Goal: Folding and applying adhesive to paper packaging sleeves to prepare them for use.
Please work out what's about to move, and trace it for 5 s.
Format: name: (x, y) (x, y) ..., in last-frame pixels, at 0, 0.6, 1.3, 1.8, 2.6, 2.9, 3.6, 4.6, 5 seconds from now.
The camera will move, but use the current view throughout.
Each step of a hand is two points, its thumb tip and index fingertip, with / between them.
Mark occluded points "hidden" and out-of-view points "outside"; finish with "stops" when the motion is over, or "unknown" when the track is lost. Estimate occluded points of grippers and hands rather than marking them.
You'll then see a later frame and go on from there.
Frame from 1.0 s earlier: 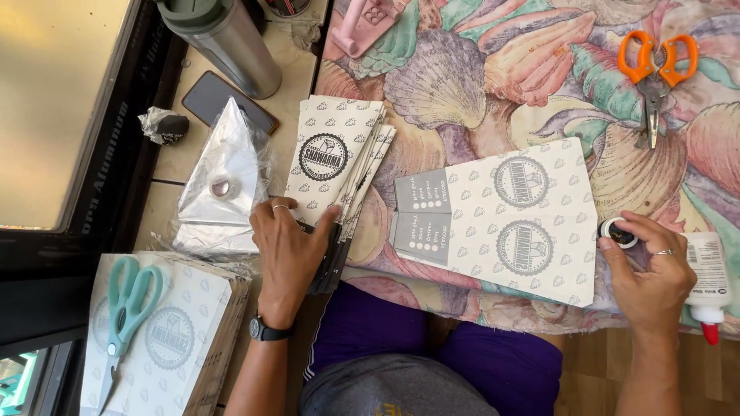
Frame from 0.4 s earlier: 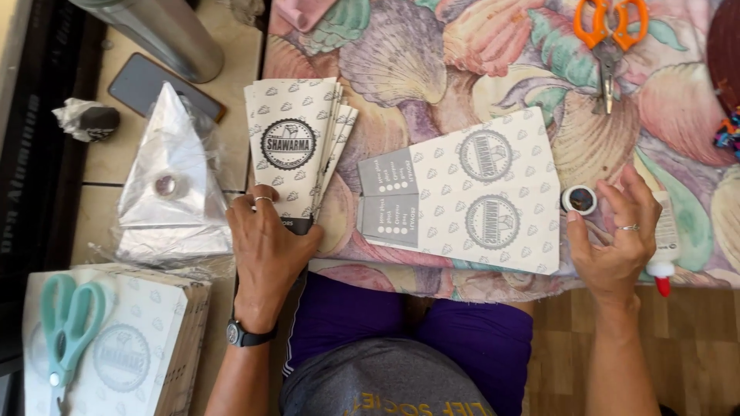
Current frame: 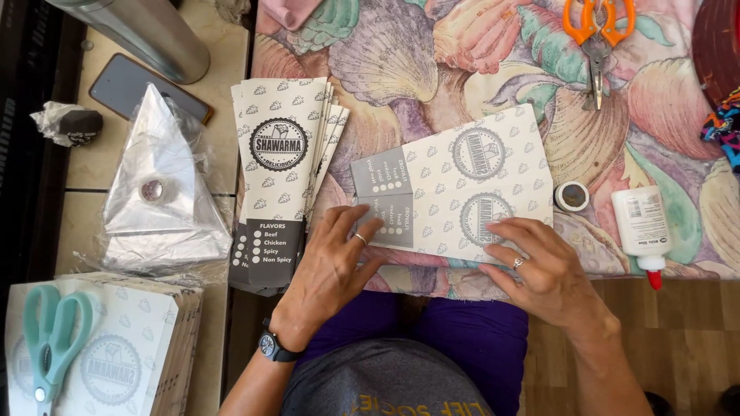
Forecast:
unfolded printed shawarma paper sleeve: (459, 188) (458, 190) (457, 189) (458, 187) (464, 183) (463, 182) (466, 177) stops
left hand: (385, 255)/(379, 221) (398, 246)/(394, 237) (401, 244)/(394, 237) (405, 237)/(396, 237) (372, 236)/(369, 231) (373, 233)/(367, 229) (377, 227)/(368, 226) (369, 225)/(364, 230) (369, 222)/(360, 228)
right hand: (481, 265)/(489, 248) (487, 258)/(482, 252) (484, 249)/(486, 250) (419, 251)/(419, 248) (430, 233)/(425, 238) (425, 230)/(430, 239) stops

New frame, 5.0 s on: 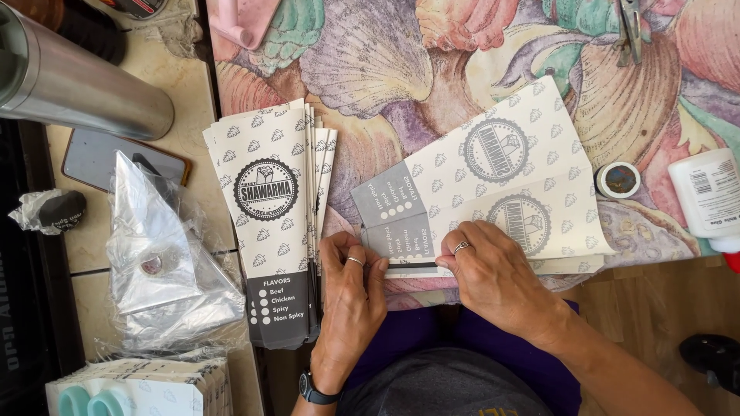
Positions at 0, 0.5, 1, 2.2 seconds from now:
left hand: (380, 258)/(372, 266) (372, 261)/(367, 257) (389, 289)/(409, 264) (443, 300)/(444, 265)
right hand: (438, 251)/(453, 261) (438, 251)/(453, 259) (437, 251)/(455, 259) (469, 255)/(482, 261)

